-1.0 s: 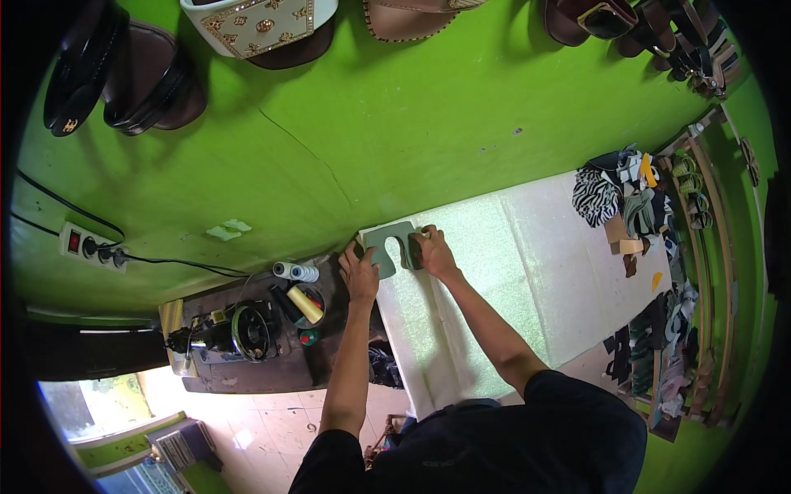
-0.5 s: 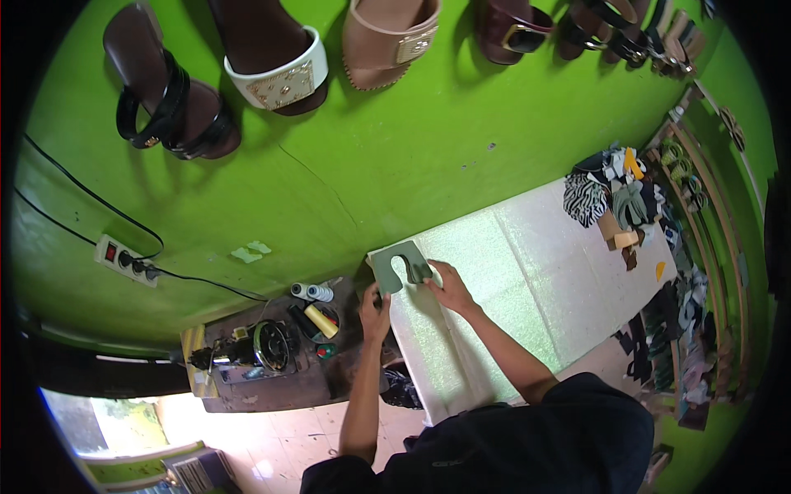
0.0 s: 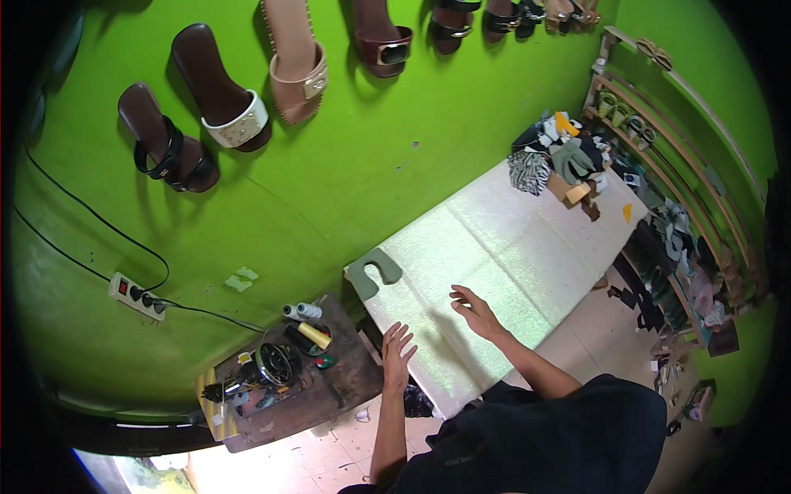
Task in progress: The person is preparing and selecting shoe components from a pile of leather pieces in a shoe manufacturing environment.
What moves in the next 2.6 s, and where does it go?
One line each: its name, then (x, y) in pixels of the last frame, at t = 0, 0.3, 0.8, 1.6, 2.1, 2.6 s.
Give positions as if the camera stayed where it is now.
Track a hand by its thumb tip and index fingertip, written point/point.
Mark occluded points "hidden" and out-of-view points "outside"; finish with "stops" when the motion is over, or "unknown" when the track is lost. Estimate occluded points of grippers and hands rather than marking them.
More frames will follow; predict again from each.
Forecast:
left hand: (397, 335)/(399, 325) (453, 317)/(453, 306) (581, 278)/(573, 270) (595, 212)/(587, 208) (576, 186)/(568, 185) (560, 181)/(554, 177)
right hand: (453, 306)/(454, 289) (516, 298)/(516, 281) (616, 276)/(615, 261) (628, 219)/(625, 208) (607, 184)/(603, 176) (584, 166)/(579, 158)

